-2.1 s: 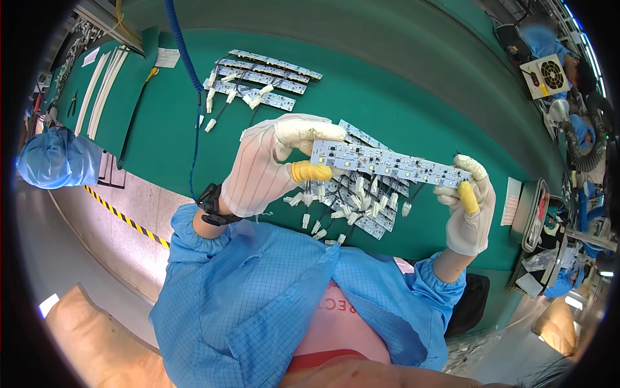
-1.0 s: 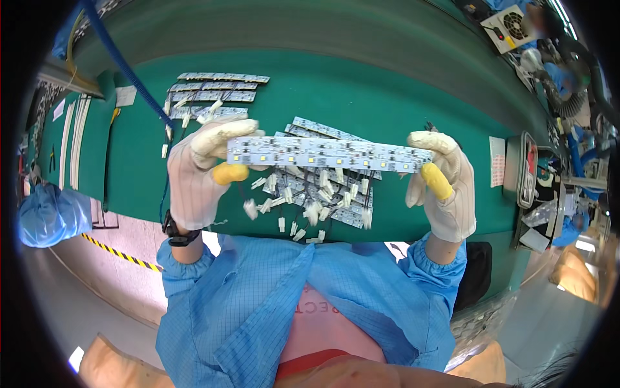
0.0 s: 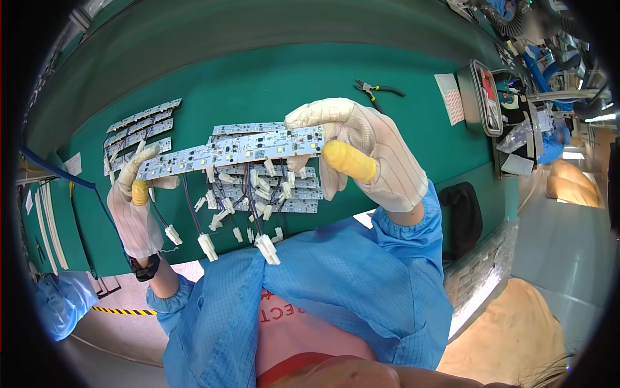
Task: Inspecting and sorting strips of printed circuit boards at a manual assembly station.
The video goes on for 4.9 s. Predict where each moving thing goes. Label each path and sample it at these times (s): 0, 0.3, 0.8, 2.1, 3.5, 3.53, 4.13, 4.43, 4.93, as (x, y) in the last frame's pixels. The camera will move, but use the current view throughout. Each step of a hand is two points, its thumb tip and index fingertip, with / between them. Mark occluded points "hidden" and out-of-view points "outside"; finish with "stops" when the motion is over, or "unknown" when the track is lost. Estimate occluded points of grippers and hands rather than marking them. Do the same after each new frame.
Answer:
long white LED circuit strip: (228, 151) (228, 150) (218, 160) (228, 154) (219, 140) (219, 141) (143, 108) stops
long white LED circuit strip: (254, 128) (254, 128) (254, 128) (254, 128) hidden hidden (257, 136) (253, 156) (259, 143)
left hand: (143, 171)/(147, 145) (150, 180)/(138, 148) (167, 218)/(153, 159) (155, 162)/(151, 137) (143, 156)/(162, 137) (145, 154)/(162, 136) (138, 127)/(144, 103) (182, 206)/(184, 150) (197, 197)/(176, 157)
right hand: (319, 153)/(297, 121) (318, 142)/(303, 110) (318, 113)/(306, 98) (307, 157)/(290, 117) (312, 130)/(292, 112) (303, 134)/(286, 108) (304, 137)/(309, 122) (314, 138)/(315, 107) (339, 110)/(330, 87)

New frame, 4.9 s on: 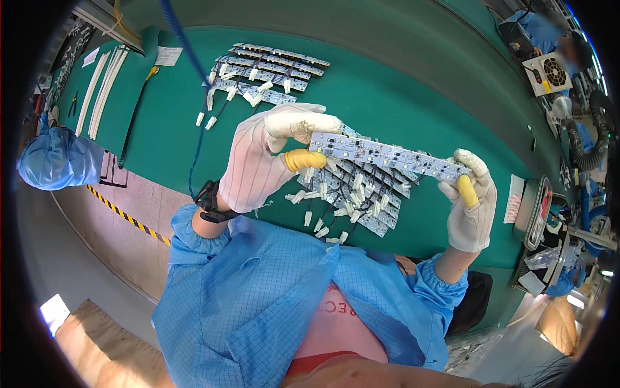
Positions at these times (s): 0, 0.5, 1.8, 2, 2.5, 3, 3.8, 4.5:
long white LED circuit strip: (391, 157) (382, 157) (367, 149) (367, 149) (375, 153) (370, 144) (363, 154) (369, 148)
left hand: (325, 168)/(322, 121) (306, 155)/(307, 110) (284, 113)/(281, 90) (283, 124)/(279, 85) (310, 166)/(305, 120) (294, 123)/(295, 89) (291, 106)/(293, 83) (299, 161)/(307, 105)
right hand: (468, 173)/(459, 149) (467, 186)/(459, 157) (470, 202)/(446, 163) (457, 187)/(446, 157) (473, 185)/(445, 148) (451, 187)/(444, 158) (455, 216)/(434, 165) (458, 162)/(438, 144)

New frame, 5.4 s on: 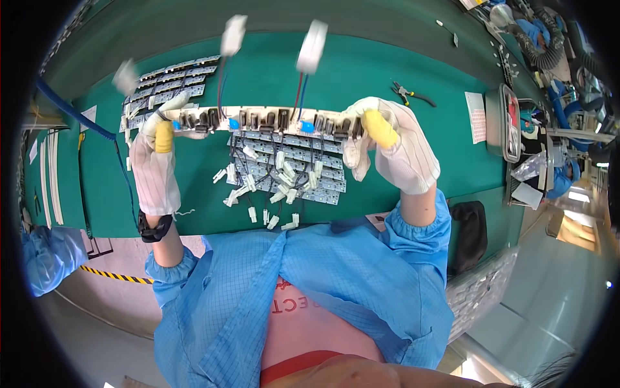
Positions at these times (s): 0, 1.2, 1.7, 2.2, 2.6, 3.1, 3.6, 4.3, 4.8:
long white LED circuit strip: (263, 120) (175, 66) hidden hidden hidden hidden hidden hidden hidden
bunch of wired circuit strips: (167, 90) (166, 96) (155, 18) (144, 19) stops
small white circuit board: (455, 40) (455, 40) (455, 40) (455, 31) outside (286, 141) (281, 162) (274, 169) (272, 167)
left hand: (167, 119)/(177, 104) (154, 77)/(155, 43) (158, 33)/(151, 25) (157, 56)/(151, 34) (171, 110)/(166, 77) (282, 163)/(278, 121) (274, 188)/(267, 135) (277, 199)/(267, 145) (275, 193)/(259, 140)
right hand: (370, 128)/(347, 120) (345, 101)/(330, 88) (318, 122)/(315, 99) (420, 29)/(438, 29) (360, 9)/(357, 4) (307, 164)/(317, 89) (301, 183)/(308, 131) (304, 185)/(305, 133) (305, 187)/(309, 130)

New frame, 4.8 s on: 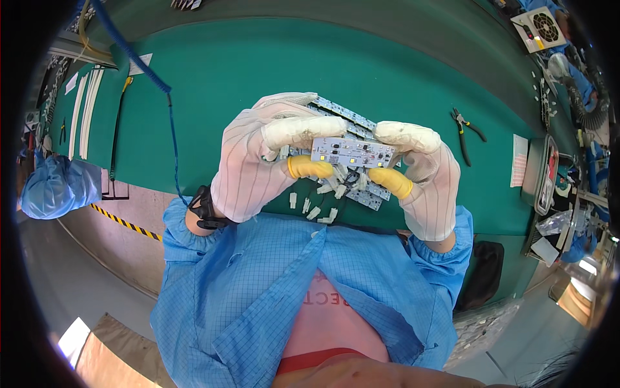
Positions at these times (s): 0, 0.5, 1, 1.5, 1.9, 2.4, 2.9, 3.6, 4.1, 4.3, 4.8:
small white circuit board: (352, 153) (337, 150) (324, 154) (456, 266) (470, 318) (414, 380) outside hidden hidden hidden hidden
clear plastic tray lid: (486, 330) (486, 330) (486, 330) (486, 330) (486, 330) (462, 353) (481, 365) (524, 348) (505, 359) (479, 353) (464, 336)
left hand: (333, 182)/(332, 125) (318, 180)/(320, 123) (302, 170)/(306, 126) (336, 184)/(351, 174) (501, 302)/(507, 290) (448, 326)/(466, 329) (497, 332)/(498, 333) (548, 292)/(552, 291) (523, 323)/(525, 326) (493, 331)/(499, 328) (450, 309)/(458, 308)
right hand: (365, 184)/(382, 130) (353, 186)/(369, 132) (340, 183)/(353, 136) (404, 231)/(417, 225) (454, 335)/(462, 331) (410, 384)/(411, 379) outside (470, 354)/(468, 355) outside outside/(468, 385) (428, 367)/(433, 363)

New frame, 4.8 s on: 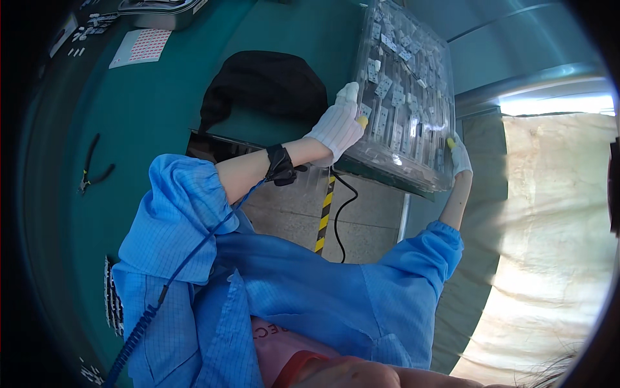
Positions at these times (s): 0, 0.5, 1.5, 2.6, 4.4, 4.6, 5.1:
clear plastic tray lid: (405, 97) (408, 93) (326, 217) stops
long white LED circuit strip: hidden hidden (119, 305) (126, 354) (131, 368) stops
left hand: (348, 127)/(351, 111) (368, 119)/(362, 84) (150, 372)/(135, 367) outside/(124, 372) outside/(134, 387) outside/(132, 384) outside/(133, 383)
right hand: (447, 138)/(444, 128) (458, 133)/(460, 124) (110, 286)/(106, 287) (100, 317)/(89, 301) (110, 364)/(96, 328) (114, 377)/(99, 341) (111, 371)/(97, 337)

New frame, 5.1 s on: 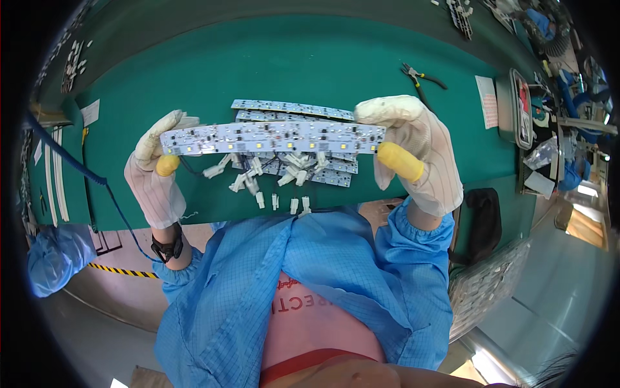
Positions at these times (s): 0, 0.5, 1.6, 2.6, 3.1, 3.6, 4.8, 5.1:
long white LED circuit strip: (271, 137) (260, 145) (255, 138) (251, 133) (269, 127) (263, 130) (140, 131) (140, 131)
long white LED circuit strip: (294, 109) (294, 109) (294, 109) (294, 109) (294, 109) (294, 109) (253, 166) (256, 175)
left hand: (175, 146)/(171, 113) (199, 198)/(191, 135) (185, 138)/(181, 111) (170, 140)/(169, 107) (199, 138)/(197, 124) (176, 144)/(182, 121) (200, 135)/(213, 101) (194, 154)/(219, 121)
right hand: (390, 153)/(364, 106) (385, 110)/(369, 91) (367, 153)/(359, 114) (351, 133)/(342, 104) (373, 119)/(356, 114) (385, 110)/(354, 116) (330, 135)/(328, 111) (315, 168)/(316, 132)

